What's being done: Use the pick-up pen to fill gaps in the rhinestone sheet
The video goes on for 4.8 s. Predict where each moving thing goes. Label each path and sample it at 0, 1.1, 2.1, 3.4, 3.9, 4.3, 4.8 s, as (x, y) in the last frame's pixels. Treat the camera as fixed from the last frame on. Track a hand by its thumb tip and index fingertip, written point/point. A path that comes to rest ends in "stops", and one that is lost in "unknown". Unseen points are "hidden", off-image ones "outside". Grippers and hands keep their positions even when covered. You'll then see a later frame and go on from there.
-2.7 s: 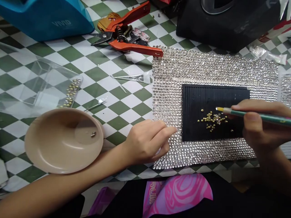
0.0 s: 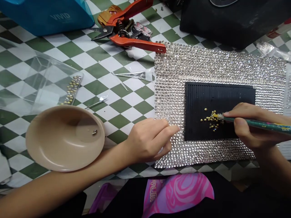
green pick-up pen with yellow tip: (256, 124) (235, 66) (228, 147) (219, 142) (212, 140) (235, 141) (272, 115)
right hand: (232, 117)/(224, 116) (193, 72)/(189, 76) (209, 144)/(221, 132) (205, 140)/(211, 127) (199, 139)/(202, 125) (217, 137)/(221, 125) (246, 100)/(253, 91)

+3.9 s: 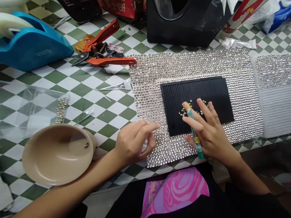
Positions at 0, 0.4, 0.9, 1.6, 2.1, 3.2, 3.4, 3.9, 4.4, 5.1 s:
green pick-up pen with yellow tip: (195, 131) (212, 129) (232, 99) (231, 79) (193, 48) (222, 91) (223, 92) (207, 64) (186, 53) (219, 95)
right hand: (185, 134)/(183, 120) (199, 128)/(197, 116) (211, 90)/(213, 82) (208, 84)/(204, 84) (167, 70)/(165, 71) (204, 97)/(198, 93) (202, 98)/(197, 97) (186, 76)/(182, 75) (164, 75)/(163, 80) (199, 102)/(193, 99)

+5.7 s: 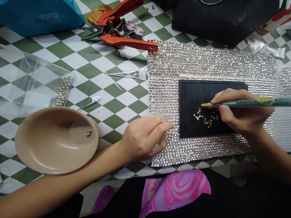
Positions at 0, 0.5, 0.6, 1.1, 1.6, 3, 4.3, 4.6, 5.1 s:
green pick-up pen with yellow tip: (248, 103) (249, 102) (248, 103) (241, 58) (229, 51) (247, 103) (240, 69) (246, 108) (244, 104)
right hand: (215, 107)/(212, 103) (216, 105)/(214, 104) (214, 106)/(212, 104) (205, 72)/(201, 73) (191, 71)/(188, 74) (219, 107)/(216, 109) (213, 79)/(209, 75) (215, 111)/(212, 107) (214, 106)/(210, 103)

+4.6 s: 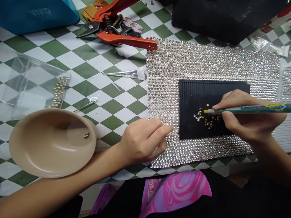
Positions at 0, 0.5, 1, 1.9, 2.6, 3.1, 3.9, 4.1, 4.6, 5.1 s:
green pick-up pen with yellow tip: (249, 110) (247, 106) (234, 62) (248, 116) (250, 81) (236, 56) (247, 62) (251, 102) (246, 123) (240, 57)
right hand: (216, 112)/(213, 109) (216, 107)/(212, 104) (203, 71)/(198, 69) (216, 116)/(214, 111) (224, 86)/(219, 86) (203, 68)/(200, 71) (212, 73)/(208, 72) (217, 104)/(215, 100) (212, 121)/(209, 120) (208, 69)/(203, 69)

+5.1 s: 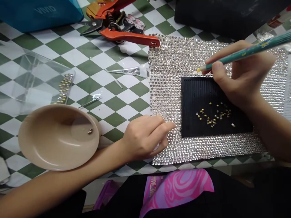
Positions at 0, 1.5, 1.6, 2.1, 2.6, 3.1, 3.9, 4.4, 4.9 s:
green pick-up pen with yellow tip: (246, 53) (251, 121) (252, 119) (250, 54) (254, 56) (255, 54) (268, 92) (277, 94) (269, 94)
right hand: (211, 66)/(207, 65) (216, 120)/(211, 117) (219, 118)/(215, 115) (214, 65)/(210, 66) (217, 67)/(213, 69) (208, 69)/(206, 71) (222, 101)/(221, 102) (221, 102)/(221, 103) (223, 103)/(223, 103)

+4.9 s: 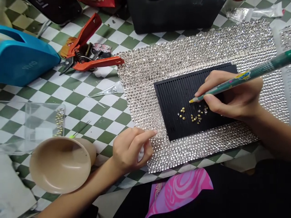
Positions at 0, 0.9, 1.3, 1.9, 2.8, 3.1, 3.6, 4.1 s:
green pick-up pen with yellow tip: (240, 79) (242, 80) (239, 68) (216, 32) (242, 88) (246, 84) (233, 38) (216, 34)
right hand: (200, 98)/(198, 99) (203, 97)/(200, 100) (207, 76)/(203, 80) (177, 66)/(177, 70) (214, 93)/(211, 95) (216, 90)/(213, 93) (196, 60)/(190, 68) (181, 63)/(180, 69)

